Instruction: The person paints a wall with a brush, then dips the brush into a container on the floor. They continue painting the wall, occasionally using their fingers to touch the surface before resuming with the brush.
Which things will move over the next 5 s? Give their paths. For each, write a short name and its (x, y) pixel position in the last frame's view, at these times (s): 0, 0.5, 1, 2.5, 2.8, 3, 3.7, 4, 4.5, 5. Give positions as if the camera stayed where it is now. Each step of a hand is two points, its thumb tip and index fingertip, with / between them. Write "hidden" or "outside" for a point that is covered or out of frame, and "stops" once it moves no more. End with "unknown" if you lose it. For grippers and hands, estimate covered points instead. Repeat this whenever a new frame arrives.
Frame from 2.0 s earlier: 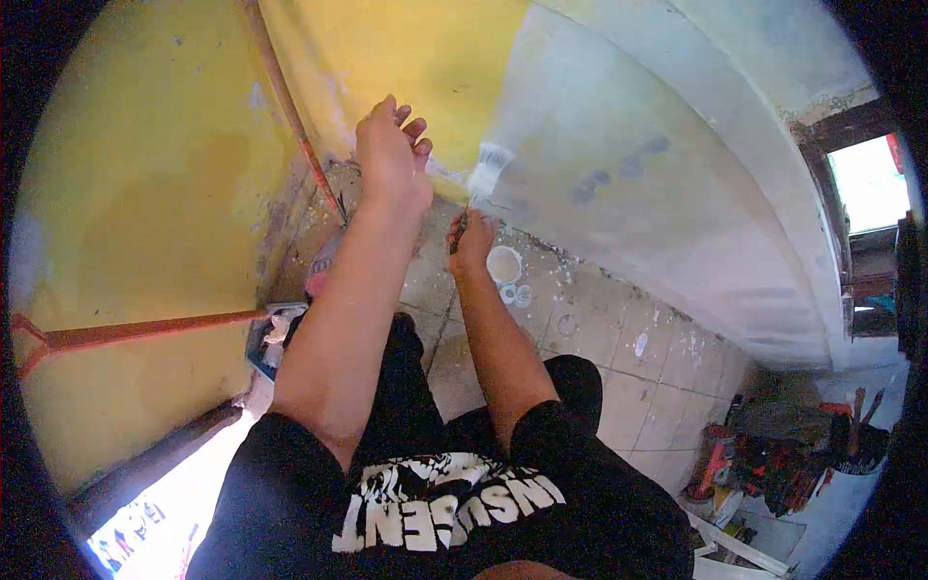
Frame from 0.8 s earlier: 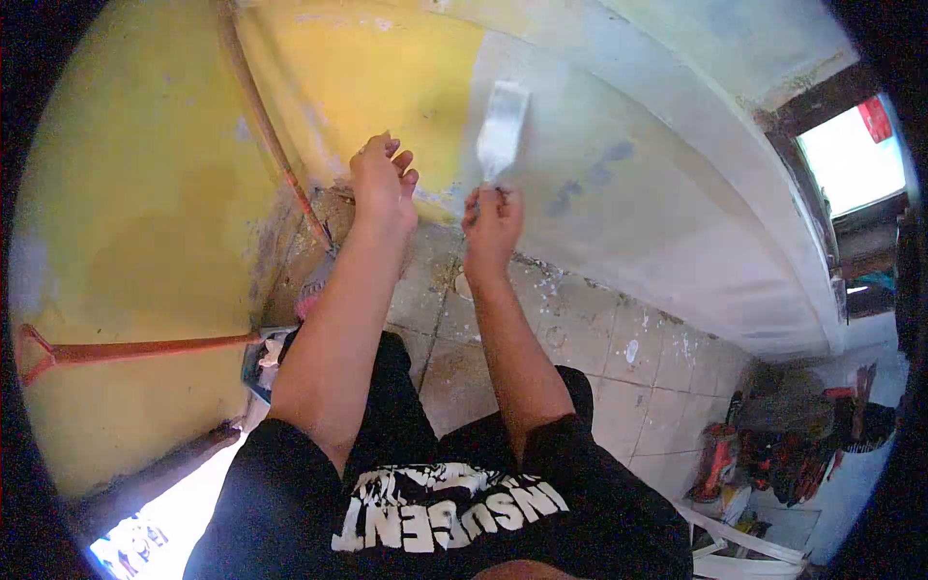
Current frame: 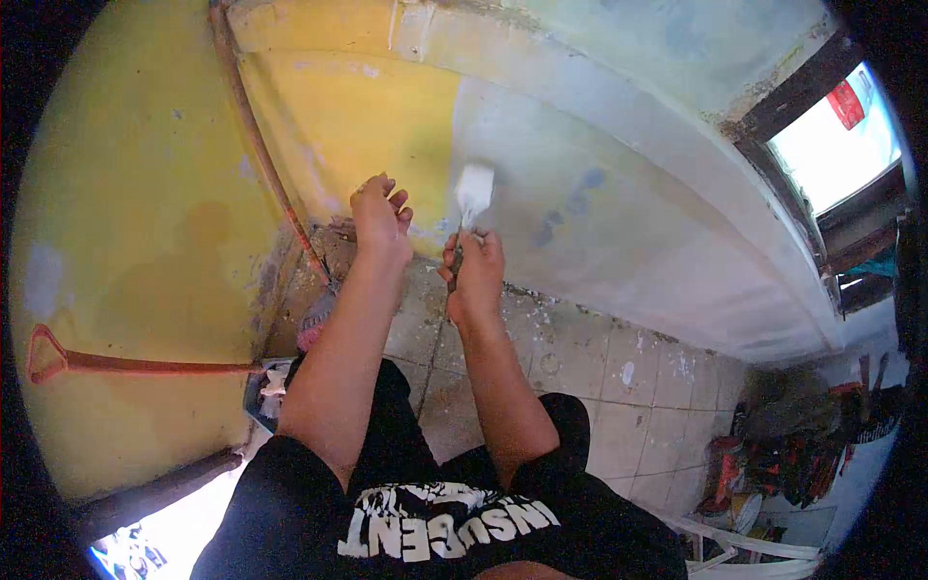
wide paintbrush coated in white paint: (468, 212) (469, 205) (463, 221) (487, 218) (491, 220) (488, 221) (529, 183) (537, 205) (574, 204) (573, 204)
left hand: (382, 170)/(382, 176) (380, 169)/(381, 174) (381, 163)/(392, 165) (490, 232)/(452, 203) (491, 232)/(457, 204) (491, 231)/(461, 204) (459, 187)/(451, 192) (441, 177)/(443, 184) (449, 180)/(451, 190) (452, 180)/(451, 189)
right hand: (462, 229)/(466, 228) (461, 232)/(466, 229) (455, 248)/(458, 246) outside/(793, 568) (708, 437)/(737, 377) (496, 275)/(506, 271) (525, 222)/(519, 223) (528, 236)/(524, 238) (563, 237)/(559, 239) (564, 235)/(558, 240)

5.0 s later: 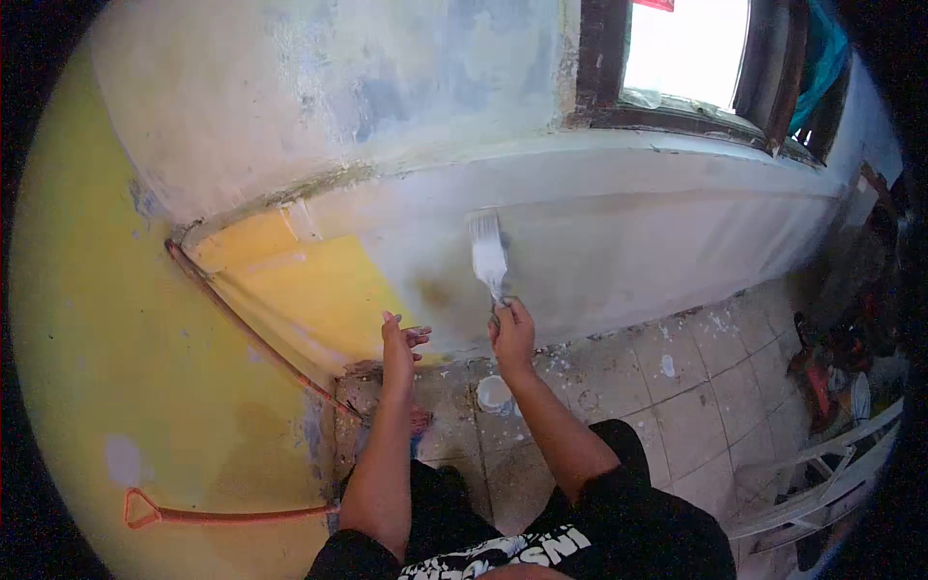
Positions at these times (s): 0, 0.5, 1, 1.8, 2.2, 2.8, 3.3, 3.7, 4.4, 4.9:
wide paintbrush coated in white paint: (492, 274) (516, 268) (490, 281) (395, 279) (416, 293) (388, 288) (390, 296) (419, 329) (431, 368) (430, 337)
left hand: (389, 309)/(401, 311) (388, 310)/(402, 312) (372, 310)/(385, 315) (310, 343)/(329, 335) (318, 337)/(337, 330) (321, 338)/(339, 331) (319, 340)/(338, 332) (323, 336)/(341, 332) (323, 338)/(343, 331) (339, 322)/(357, 315)
right hand: (498, 302)/(496, 308) (521, 299)/(519, 307) (498, 308)/(493, 312) (413, 300)/(413, 305) (427, 317)/(425, 321) (398, 314)/(397, 319) (401, 323)/(399, 330) (423, 351)/(423, 358) (424, 390)/(422, 393) (432, 351)/(431, 355)

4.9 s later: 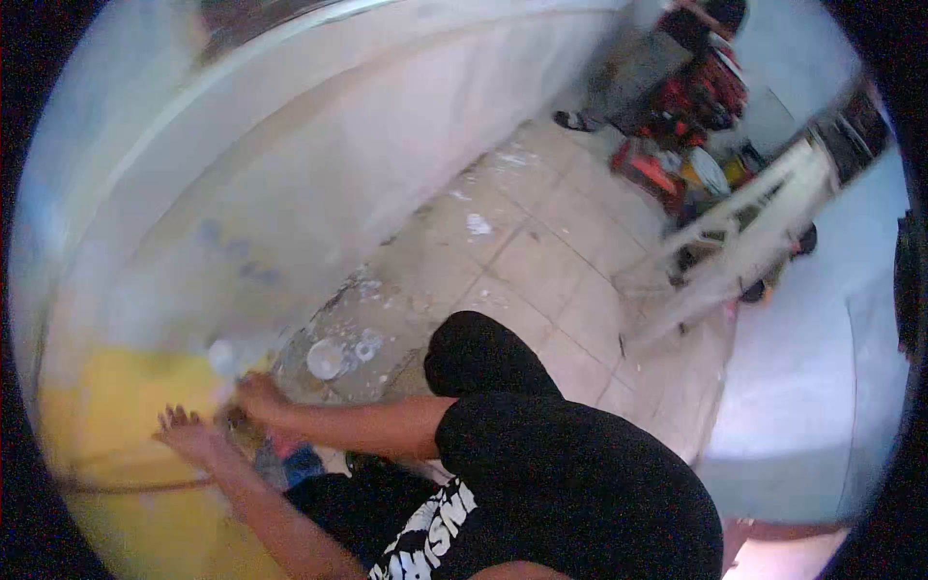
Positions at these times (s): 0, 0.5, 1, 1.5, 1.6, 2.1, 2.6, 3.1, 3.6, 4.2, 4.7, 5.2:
wide paintbrush coated in white paint: (229, 368) (286, 293) (341, 276) (460, 126) (461, 93) (572, 142) (743, 5) hidden hidden outside (198, 220) (292, 354)
left hand: (154, 426)/(164, 402) (219, 373)/(209, 360) (255, 472)/(232, 451) outside outside outside unknown
right hand: (239, 380)/(244, 382) (304, 316)/(306, 328) (353, 287)/(344, 308) (494, 143)/(485, 184) (503, 110)/(495, 156) (625, 178)/(633, 239) (816, 144)/(822, 188) unknown

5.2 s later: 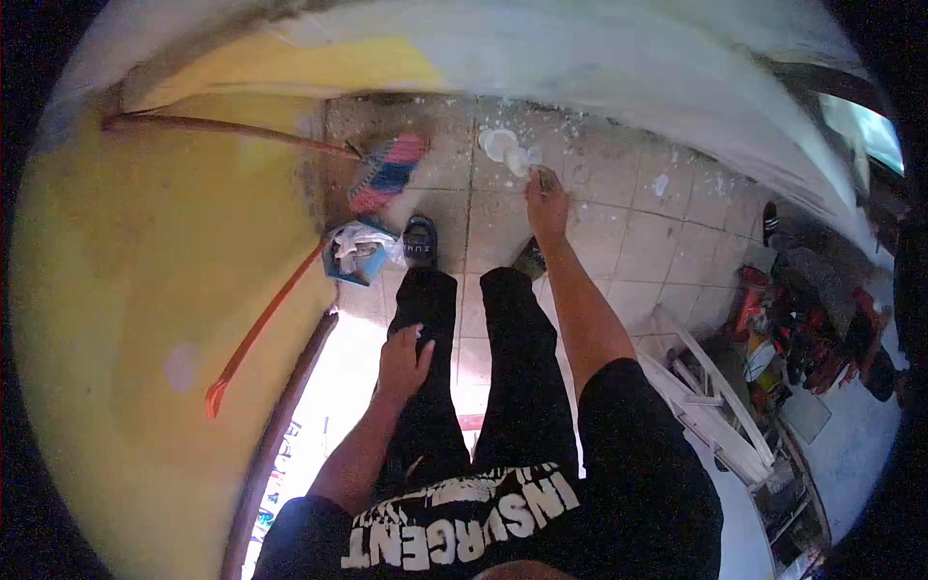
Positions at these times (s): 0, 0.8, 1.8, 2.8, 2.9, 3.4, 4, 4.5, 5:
wide paintbrush coated in white paint: (522, 165) (502, 147) (502, 147) (517, 153) (515, 152) (512, 151) (511, 150) (515, 154) (526, 162)
left hand: (432, 343)/(418, 325) (434, 344)/(417, 321) (430, 336)/(415, 316) (447, 328)/(432, 310) stops
right hand: (534, 170)/(532, 169) (499, 142)/(504, 137) (503, 150)/(506, 143) (527, 162)/(528, 159) (525, 161)/(527, 157) (518, 156)/(521, 152) (515, 154)/(519, 151) (529, 152)/(528, 151) (546, 173)/(540, 173)

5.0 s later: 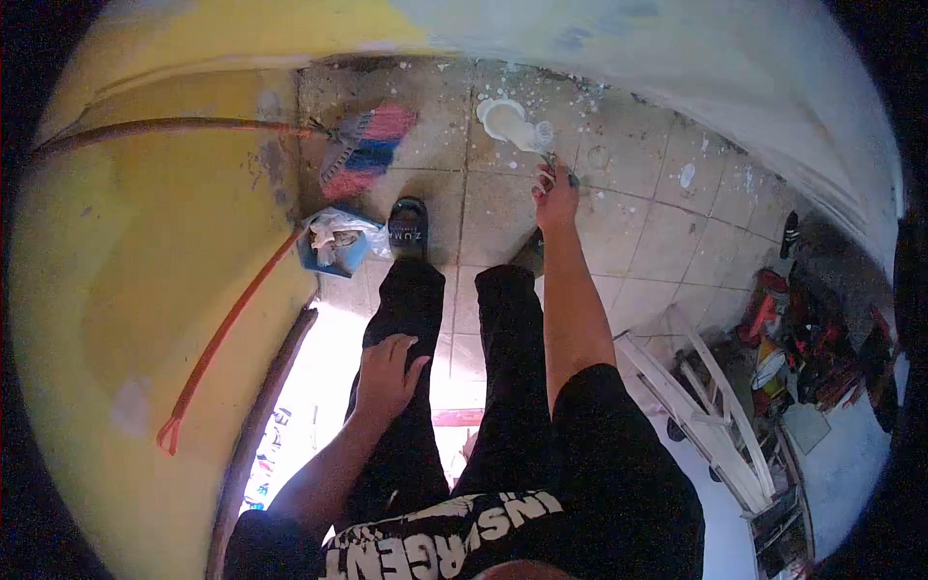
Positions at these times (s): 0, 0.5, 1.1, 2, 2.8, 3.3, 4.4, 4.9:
wide paintbrush coated in white paint: (534, 142) (599, 162) hidden hidden hidden hidden hidden hidden
left hand: (426, 358)/(412, 338) (409, 382)/(396, 363) (289, 473)/(287, 461) (187, 431)/(198, 419) unknown
right hand: (560, 158)/(552, 157) (645, 203)/(626, 206) unknown

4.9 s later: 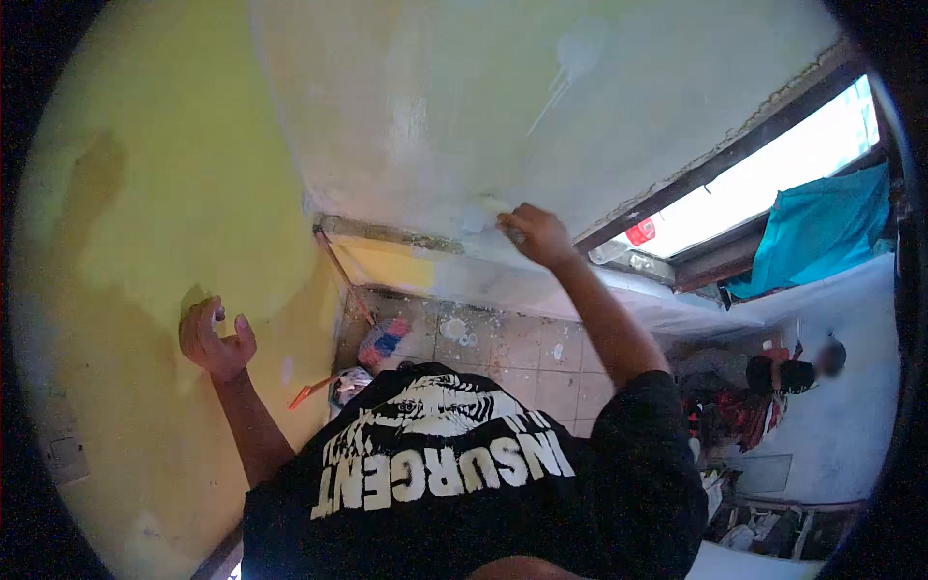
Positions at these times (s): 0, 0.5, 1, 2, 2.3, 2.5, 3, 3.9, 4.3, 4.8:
wide paintbrush coated in white paint: (500, 215) outside (663, 42) (472, 266) (483, 246) (576, 152) (703, 59) (467, 259) (520, 167) (607, 86)
right hand: (506, 227)/(503, 214) (751, 7)/outside (649, 92)/(648, 74) (479, 267)/(473, 260) (493, 252)/(486, 243) (576, 164)/(577, 153) (698, 84)/(705, 71) (471, 270)/(465, 262) (525, 181)/(526, 168) (576, 126)/(596, 117)

